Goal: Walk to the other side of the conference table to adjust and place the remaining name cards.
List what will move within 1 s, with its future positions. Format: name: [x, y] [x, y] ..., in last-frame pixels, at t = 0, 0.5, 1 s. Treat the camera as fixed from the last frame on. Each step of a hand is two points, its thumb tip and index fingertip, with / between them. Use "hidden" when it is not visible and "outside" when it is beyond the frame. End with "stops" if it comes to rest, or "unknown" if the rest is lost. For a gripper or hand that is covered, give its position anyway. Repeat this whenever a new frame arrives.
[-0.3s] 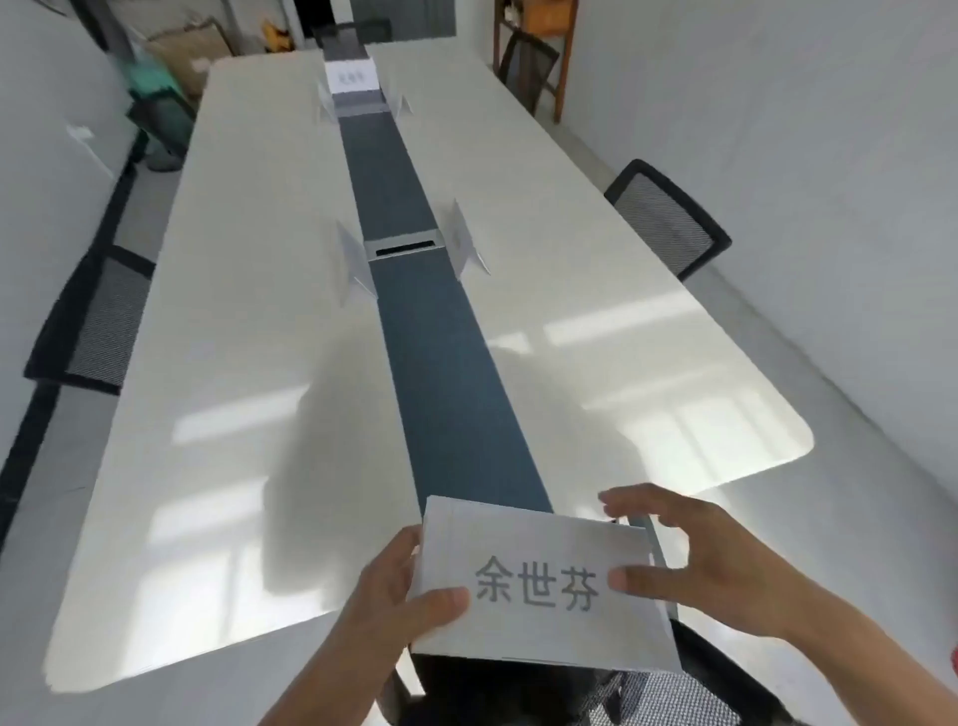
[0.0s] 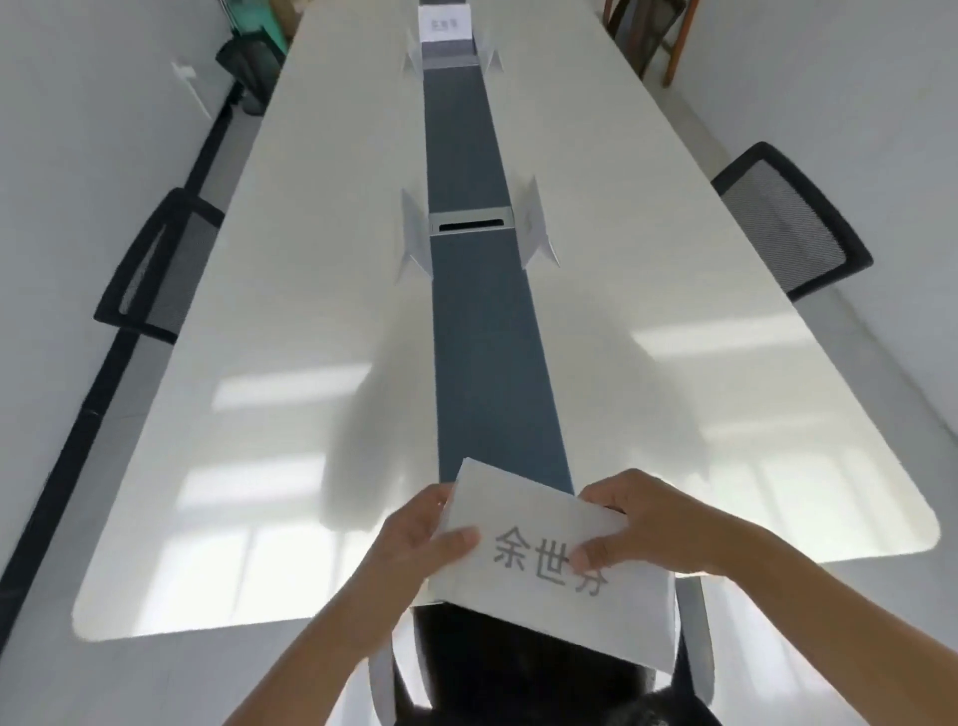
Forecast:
white name card printed 余世芬: [554, 564] [521, 353] [476, 313]
left hand: [483, 534]/[489, 501] [439, 503]/[405, 479] [438, 503]/[407, 482]
right hand: [570, 571]/[581, 551] [524, 350]/[537, 329] [481, 309]/[488, 291]

